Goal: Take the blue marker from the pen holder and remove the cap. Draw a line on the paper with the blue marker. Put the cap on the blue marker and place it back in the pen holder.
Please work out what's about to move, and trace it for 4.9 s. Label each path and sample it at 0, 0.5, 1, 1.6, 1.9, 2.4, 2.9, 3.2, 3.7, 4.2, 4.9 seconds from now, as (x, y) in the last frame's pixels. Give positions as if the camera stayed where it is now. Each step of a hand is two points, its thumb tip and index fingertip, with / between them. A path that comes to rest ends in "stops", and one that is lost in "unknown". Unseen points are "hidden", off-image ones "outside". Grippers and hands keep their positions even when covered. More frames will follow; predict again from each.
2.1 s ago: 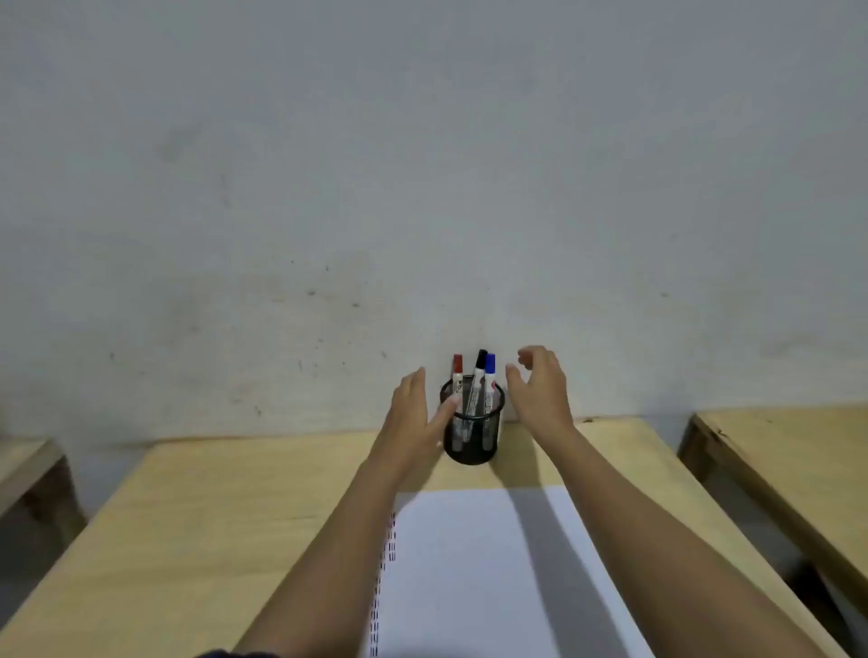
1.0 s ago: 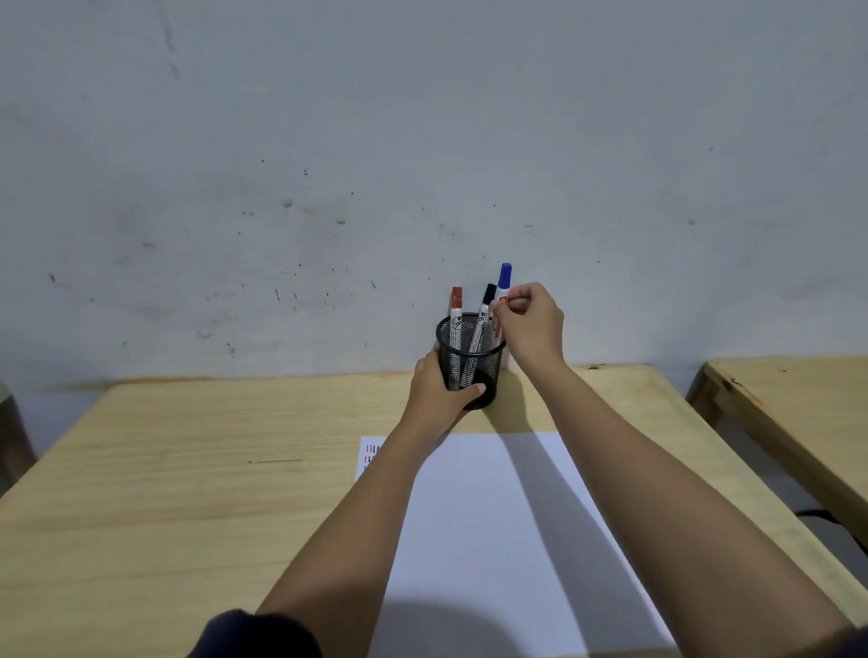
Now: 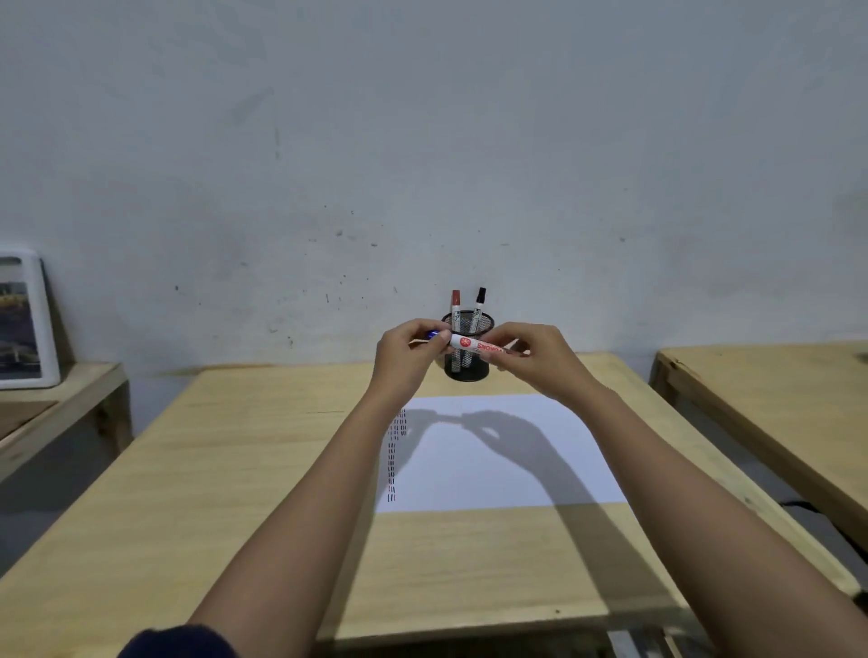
blue marker: (477, 347) (497, 343) (502, 341) (471, 373) (473, 372) (449, 395) (438, 396) (436, 396) (439, 396) (471, 379) (499, 372)
blue marker cap: (434, 335) (442, 343) (400, 356) (361, 407) (364, 406) (361, 410) (361, 410) (361, 410) (361, 410) (367, 409) (437, 383)
left hand: (444, 336)/(448, 331) (452, 349)/(453, 337) (402, 357)/(404, 363) (363, 414)/(360, 418) (369, 413)/(361, 415) (404, 460)/(398, 436) (403, 459)/(390, 425) (403, 460)/(390, 425) (404, 459)/(391, 424) (377, 406)/(371, 395) (434, 386)/(436, 378)
right hand: (483, 352)/(479, 350) (512, 335)/(513, 335) (512, 334)/(508, 338) (457, 374)/(464, 374) (460, 370)/(463, 373) (422, 405)/(432, 404) (414, 410)/(425, 403) (412, 409)/(423, 404) (415, 407)/(425, 403) (452, 374)/(447, 380) (476, 363)/(473, 369)

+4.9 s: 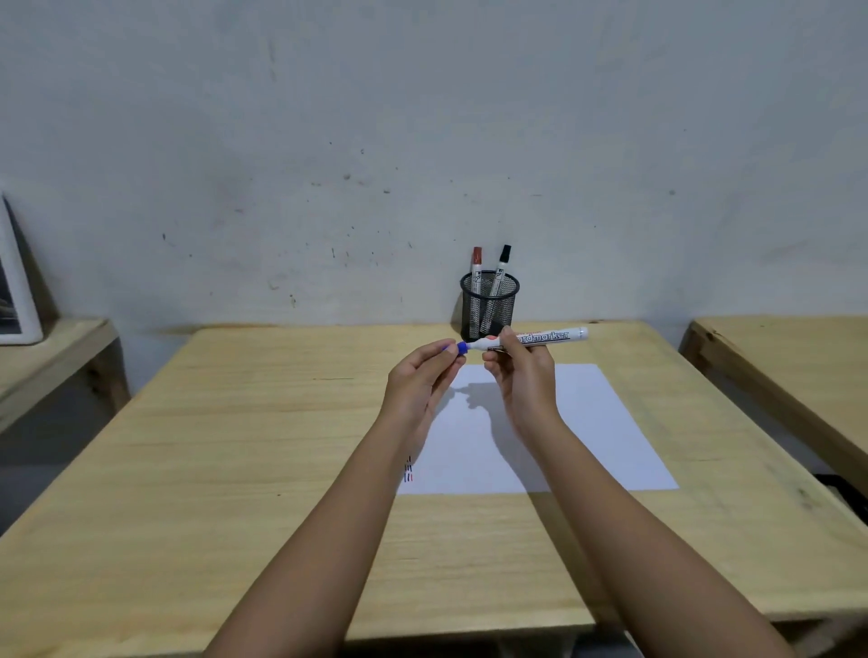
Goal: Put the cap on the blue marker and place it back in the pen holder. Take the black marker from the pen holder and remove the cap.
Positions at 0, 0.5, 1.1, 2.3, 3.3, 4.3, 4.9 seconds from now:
blue marker: (529, 339) (508, 333) (455, 338) (492, 278) (480, 284) stops
blue marker cap: (458, 349) (449, 343) (425, 302) (498, 251) (481, 253) stops
black marker: (496, 285) (496, 285) (496, 285) (496, 285) (497, 280) (513, 276) (494, 312)
black marker cap: (505, 254) (505, 254) (505, 254) (505, 254) (507, 251) (503, 266) (439, 297)
left hand: (454, 352)/(457, 343) (454, 346)/(457, 337) (432, 304)/(429, 290) (502, 315)/(477, 291) (499, 318)/(475, 292) (501, 248)/(503, 248) (435, 292)/(438, 285)
right hand: (503, 328)/(500, 334) (480, 327)/(478, 329) (469, 366)/(468, 349) (495, 271)/(496, 261) (493, 265)/(504, 263) (511, 280)/(496, 256) (513, 321)/(511, 316)

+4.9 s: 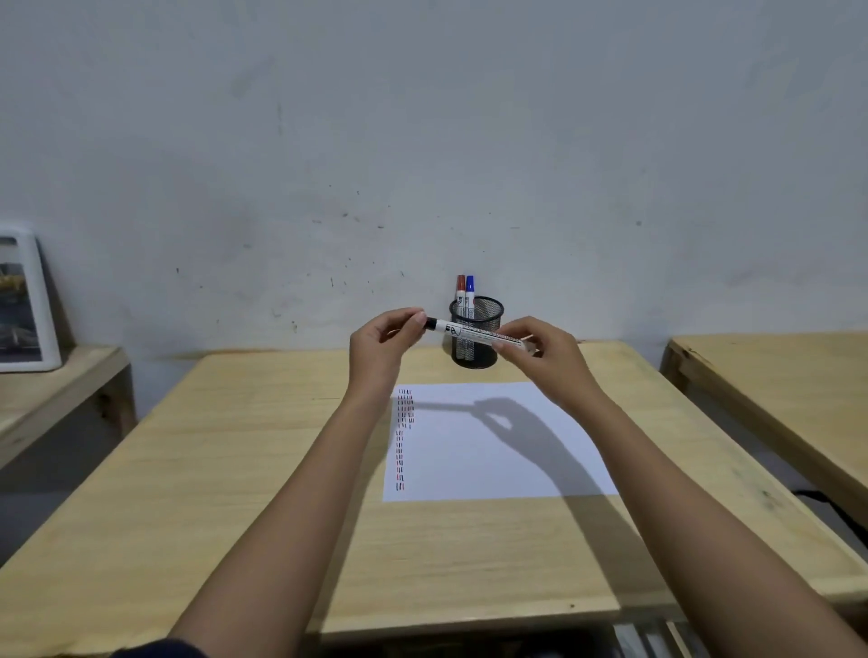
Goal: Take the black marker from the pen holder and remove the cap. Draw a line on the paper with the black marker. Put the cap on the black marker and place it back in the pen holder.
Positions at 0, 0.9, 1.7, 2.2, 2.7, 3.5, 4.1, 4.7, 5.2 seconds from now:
black marker: (477, 335) (464, 360) (484, 356) (475, 361) (453, 380) (448, 384) (474, 378) (507, 360) (515, 360)
black marker cap: (427, 323) (418, 368) (354, 397) (368, 403) (366, 406) (366, 406) (366, 406) (435, 367) (454, 369)
left hand: (424, 318)/(426, 312) (413, 366)/(422, 364) (358, 402)/(360, 407) (379, 399)/(363, 386) (409, 448)/(396, 415) (409, 449)/(397, 416) (379, 407)/(369, 382) (431, 365)/(431, 363) (450, 366)/(452, 364)
right hand: (495, 343)/(494, 339) (459, 351)/(455, 358) (474, 350)/(472, 352) (456, 359)/(461, 359) (426, 389)/(436, 392) (421, 393)/(432, 393) (449, 373)/(455, 379) (486, 348)/(488, 354) (489, 349)/(489, 354)

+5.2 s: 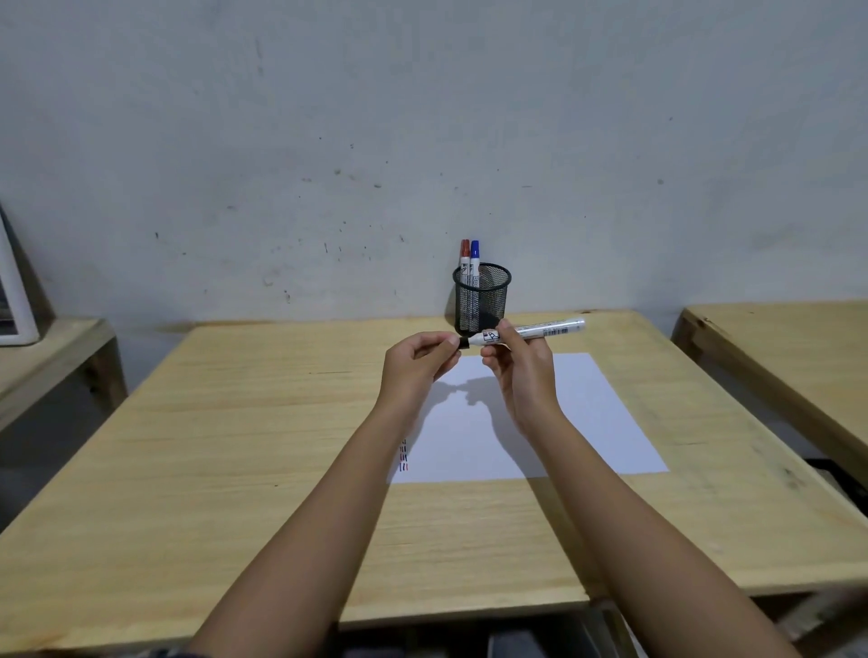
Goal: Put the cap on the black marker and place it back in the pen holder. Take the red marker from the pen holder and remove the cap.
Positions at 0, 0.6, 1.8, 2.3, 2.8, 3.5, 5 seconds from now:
black marker: (526, 332) (503, 342) (526, 222) (489, 269) (485, 278) (491, 281) (491, 281)
black marker cap: (460, 342) (448, 349) (543, 184) (489, 241) stops
red marker: (464, 281) (464, 281) (464, 281) (464, 281) (464, 281) (464, 281) (494, 237)
red marker cap: (465, 248) (465, 248) (465, 248) (465, 248) (465, 248) (465, 248) (501, 198)
left hand: (455, 339)/(457, 337) (446, 347)/(449, 346) (473, 287)/(459, 273) (496, 312)/(472, 286) (492, 315)/(471, 287) (486, 310)/(470, 286) (457, 233)/(453, 224)
right hand: (498, 320)/(498, 326) (478, 332)/(478, 336) (517, 235)/(525, 214) (489, 261)/(495, 269) (486, 269)/(489, 267) (484, 259)/(479, 256) (495, 228)/(494, 222)

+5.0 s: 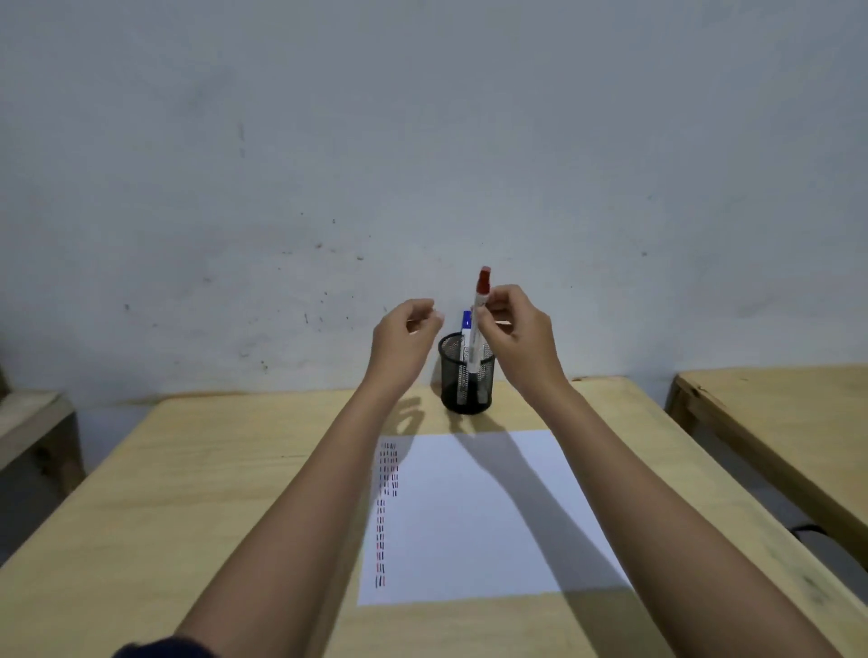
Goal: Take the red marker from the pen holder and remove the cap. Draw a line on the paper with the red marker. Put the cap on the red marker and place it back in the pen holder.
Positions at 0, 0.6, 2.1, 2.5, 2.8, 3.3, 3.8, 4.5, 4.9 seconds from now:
red marker: (479, 319) (463, 400) (468, 417) (473, 423) (452, 437) (442, 439) (441, 440) (497, 407) (507, 403)
red marker cap: (484, 279) (412, 389) hidden (344, 479) (343, 483) (343, 483) (343, 483) (383, 438) (428, 413)
left hand: (440, 313)/(436, 302) (414, 387)/(419, 383) (347, 482)/(346, 486) (365, 475)/(344, 447) (393, 537)/(381, 496) (393, 546)/(379, 494) (394, 547)/(379, 495) (385, 428)/(391, 431) (423, 408)/(427, 405)
right hand: (479, 309)/(478, 303) (468, 406)/(469, 396) (459, 410)/(454, 415) (438, 429)/(454, 423) (420, 451)/(431, 450) (411, 457)/(423, 454) (410, 461)/(420, 457) (476, 397)/(474, 404) (484, 389)/(480, 401)

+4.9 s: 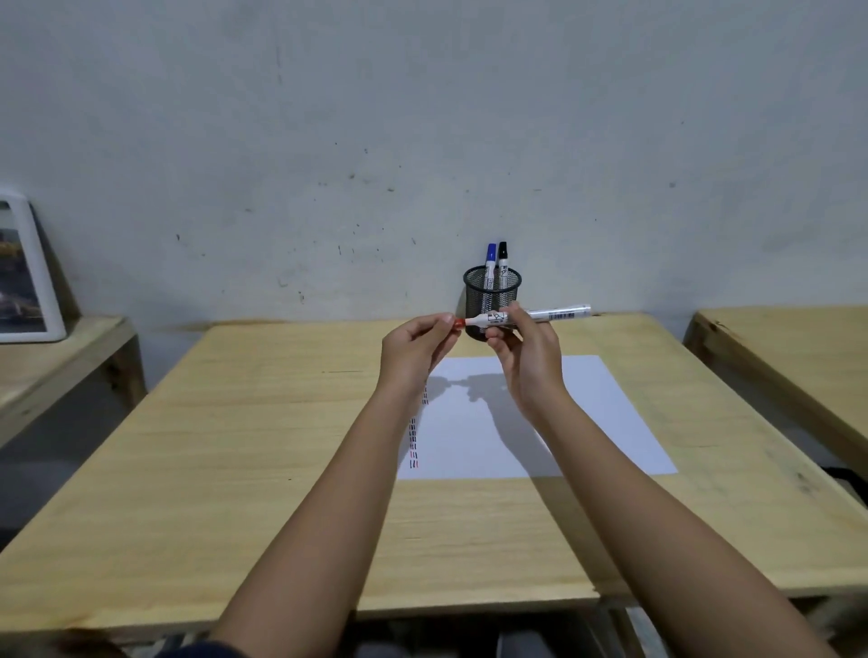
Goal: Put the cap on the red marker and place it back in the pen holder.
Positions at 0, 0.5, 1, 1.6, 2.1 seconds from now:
red marker: (529, 317) (515, 325) (471, 340) (521, 222) (479, 269)
red marker cap: (456, 324) (457, 331) (437, 306) (539, 184) (478, 239)
left hand: (451, 320)/(455, 318) (458, 326)/(459, 325) (438, 299)/(435, 292) (485, 288)/(473, 275) (504, 308)/(485, 285)
right hand: (508, 303)/(504, 313) (491, 315)/(484, 320) (485, 361)/(487, 344) (514, 218)/(517, 212) (481, 273)/(482, 269)

